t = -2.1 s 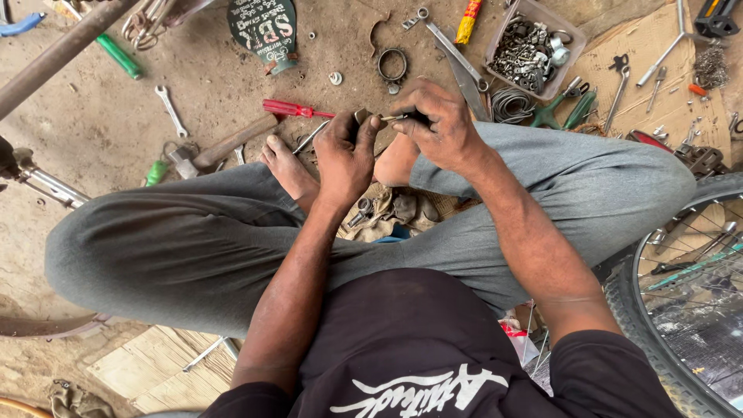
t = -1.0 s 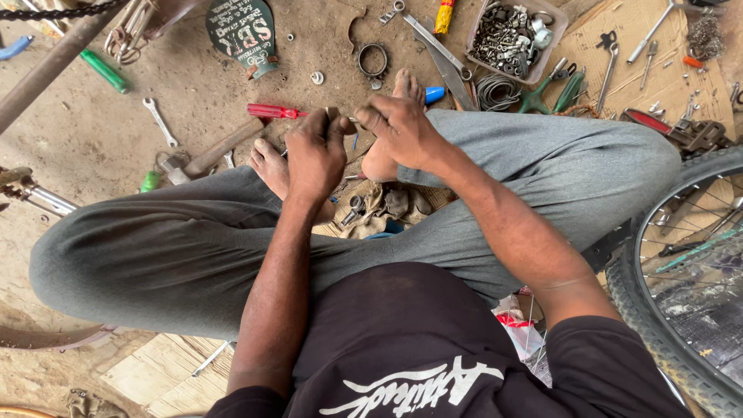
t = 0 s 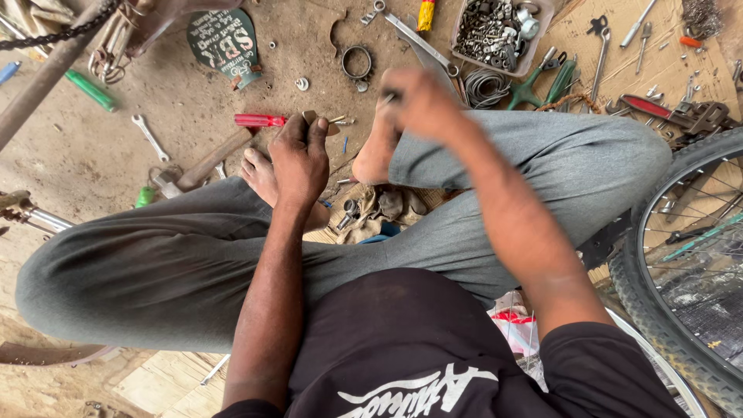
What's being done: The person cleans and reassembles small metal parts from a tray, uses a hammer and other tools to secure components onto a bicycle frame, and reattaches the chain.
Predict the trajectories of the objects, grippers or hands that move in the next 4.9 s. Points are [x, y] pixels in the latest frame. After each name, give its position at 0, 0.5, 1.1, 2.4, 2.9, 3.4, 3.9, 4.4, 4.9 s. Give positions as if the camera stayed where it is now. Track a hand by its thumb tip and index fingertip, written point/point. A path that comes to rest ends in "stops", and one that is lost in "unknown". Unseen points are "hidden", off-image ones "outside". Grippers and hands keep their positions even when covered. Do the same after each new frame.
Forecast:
small metal clamp with bolt: [318, 122] [334, 114] [346, 118] [301, 129] [310, 130] [299, 118] [306, 124] stops
small silver nut: hidden hidden hidden [350, 115] [345, 119] [339, 119] [333, 119] stops
left hand: [322, 120]/[320, 125] [344, 119]/[333, 126] [354, 119]/[349, 123] [309, 133]/[299, 124] [311, 136]/[298, 127] [313, 122]/[304, 118] [315, 125]/[308, 122] [318, 128]/[310, 129] [314, 123]/[306, 132]
right hand: [385, 110]/[388, 97] [499, 44]/[493, 30] [482, 49]/[491, 37] [360, 124]/[350, 104] [345, 129]/[350, 117] [345, 110]/[326, 98] [351, 99]/[331, 95] [338, 123]/[326, 104] [338, 122]/[334, 106]

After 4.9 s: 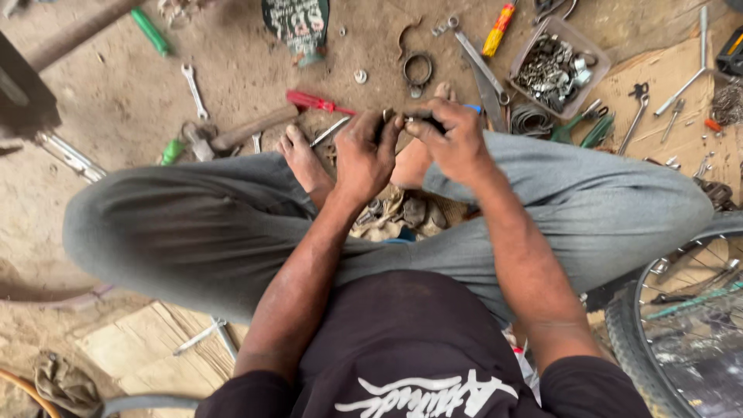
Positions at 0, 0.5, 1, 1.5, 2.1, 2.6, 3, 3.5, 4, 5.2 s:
small metal clamp with bolt: [392, 116] [411, 110] [417, 118] [417, 113] [407, 116] [414, 108] outside outside outside hidden
small silver nut: [410, 118] [427, 112] hidden hidden hidden hidden hidden hidden hidden hidden
rusty bicycle frame with chain and pedals: [75, 35] [75, 35] [75, 35] [75, 35] [75, 35] [75, 35] [75, 35] outside outside outside
left hand: [399, 116]/[386, 123] [407, 124]/[406, 105] [410, 136]/[411, 114] [406, 131]/[404, 109] [397, 125]/[396, 109] [418, 121]/[406, 83] outside outside outside outside
right hand: [416, 122]/[416, 106] [455, 98]/[443, 116] [456, 96]/[441, 109] [430, 113]/[423, 107] [427, 107]/[423, 99] [413, 75]/[402, 78] outside outside outside outside

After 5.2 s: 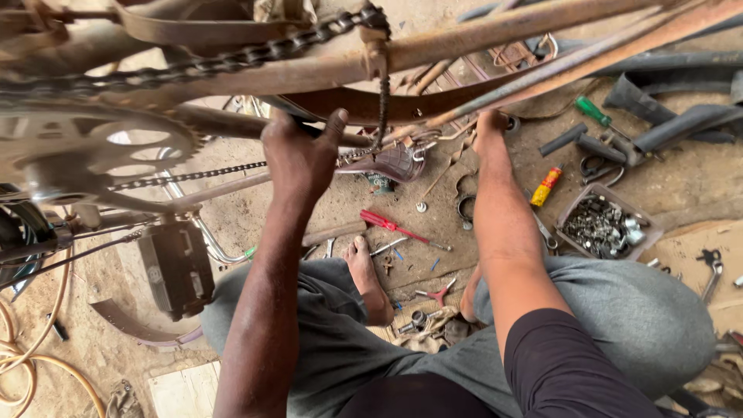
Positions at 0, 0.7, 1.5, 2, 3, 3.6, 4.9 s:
rusty bicycle frame with chain and pedals: [226, 123] [231, 120] [232, 128] [228, 127] [234, 129] [228, 141] [291, 124]
rusty bicycle carrier rack: [488, 81] [487, 80] [492, 91] [499, 80] [500, 84] [490, 104] [484, 101]
left hand: [341, 112]/[314, 109] [346, 113]/[322, 105] [345, 118]/[328, 115] [345, 115]/[329, 119] [341, 119]/[325, 120] [341, 125]/[323, 119] [428, 197]/[425, 180]
right hand: [491, 95]/[486, 109] [481, 131]/[464, 149] [480, 120]/[479, 128] [486, 111]/[480, 110] [483, 121]/[470, 126] [481, 128]/[471, 127] [411, 258]/[415, 233]

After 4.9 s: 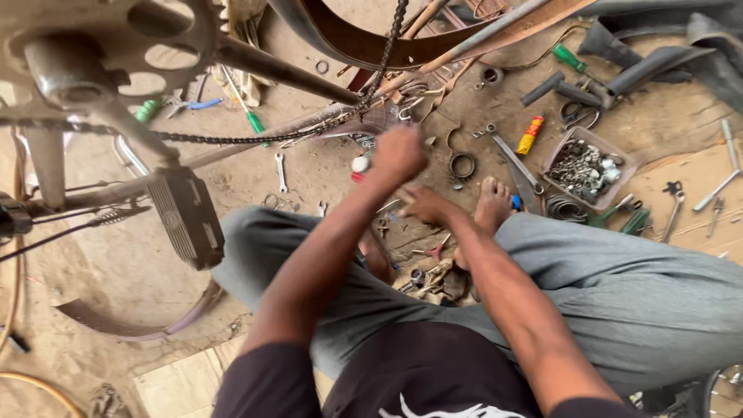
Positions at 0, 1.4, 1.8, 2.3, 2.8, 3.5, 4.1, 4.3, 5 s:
wooden-handled hammer: hidden [487, 146] [513, 143] [462, 134] [500, 141] [432, 179] [395, 188] stops
rusty bicycle frame with chain and pedals: [273, 67] [273, 67] [270, 77] [274, 74] [270, 86] [270, 86] [297, 93] [286, 81] [285, 73]
rusty bicycle carrier rack: [447, 52] [447, 52] [447, 52] [447, 52] [447, 52] [447, 52] [447, 52] [452, 40] [456, 36]
left hand: [417, 145]/[412, 129] [439, 128]/[435, 127] [422, 100]/[423, 106] [390, 123]/[381, 124] [414, 142]/[406, 137] [424, 139]/[421, 141] [353, 124]/[350, 125] [321, 97]/[305, 101] [317, 59]/[314, 56]
right hand: [402, 218]/[402, 194] [468, 168]/[485, 164] [486, 166]/[503, 159] [450, 157]/[456, 154] [481, 152]/[491, 145] [422, 198]/[422, 179] [420, 181]/[427, 181] [416, 108]/[424, 99] [421, 102]/[429, 81]

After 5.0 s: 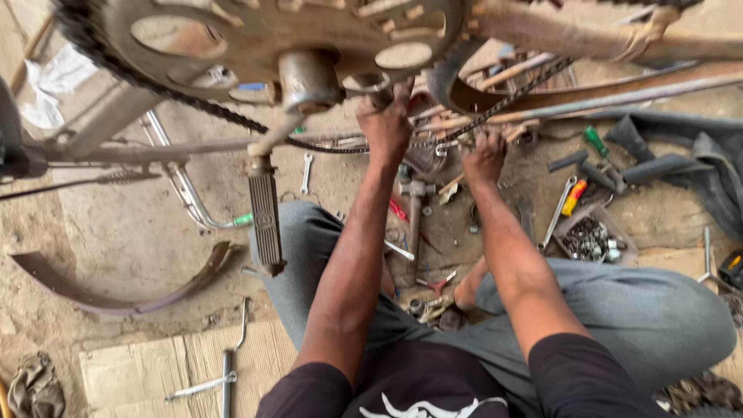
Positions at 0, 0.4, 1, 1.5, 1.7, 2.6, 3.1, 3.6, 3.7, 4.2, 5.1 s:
rusty bicycle frame with chain and pedals: [374, 86] [379, 79] [356, 75] [350, 78] [354, 85] [363, 79] [363, 79] [325, 67] [312, 66] [333, 53] [419, 121]
rusty bicycle carrier rack: [517, 99] [520, 92] [511, 99] [534, 100] [533, 121] [532, 138] [521, 126] [528, 109] [542, 98] [583, 136] [542, 169]
left hand: [411, 85]/[408, 81] [414, 73]/[412, 77] [398, 88]/[397, 89] [385, 92]/[388, 81] [394, 82]/[392, 88] [422, 132]/[399, 137] [409, 116]/[382, 107] [371, 66]/[367, 74] [373, 65]/[367, 75] [384, 55]/[381, 59] [487, 217]/[471, 213]
right hand: [468, 148]/[483, 131] [507, 125]/[517, 123] [519, 112]/[512, 115] [525, 111]/[516, 109] [516, 133]/[508, 130] [512, 154]/[495, 158] [509, 139]/[496, 142] [528, 122]/[522, 116] [535, 115]/[528, 112] [584, 152]/[589, 151] [535, 224]/[536, 214]

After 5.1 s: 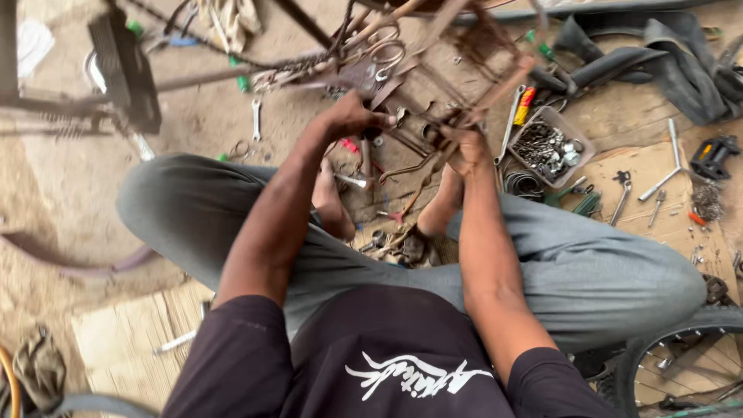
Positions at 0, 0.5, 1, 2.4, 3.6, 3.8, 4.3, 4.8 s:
rusty bicycle frame with chain and pedals: [296, 17] [296, 17] [265, 43] [61, 87] hidden hidden hidden hidden
rusty bicycle carrier rack: [453, 70] [304, 92] [193, 205] [204, 103] [192, 116] [195, 108] [195, 90] [220, 82]
short open-ended spanner: hidden hidden hidden [270, 160] [270, 160] [271, 156] [274, 145] [299, 149]
left hand: [390, 124]/[378, 125] [242, 142]/[239, 156] [161, 197]/[149, 211] [187, 128]/[184, 142] [207, 145]/[192, 144] [206, 141]/[193, 143] [208, 139]/[194, 141] [224, 141]/[211, 140]
right hand: [445, 128]/[447, 118] [331, 125]/[328, 112] [383, 2]/outside [263, 185]/[271, 173] [321, 145]/[316, 141] [273, 170]/[262, 159] [291, 154]/[296, 152] [290, 122]/[287, 113]

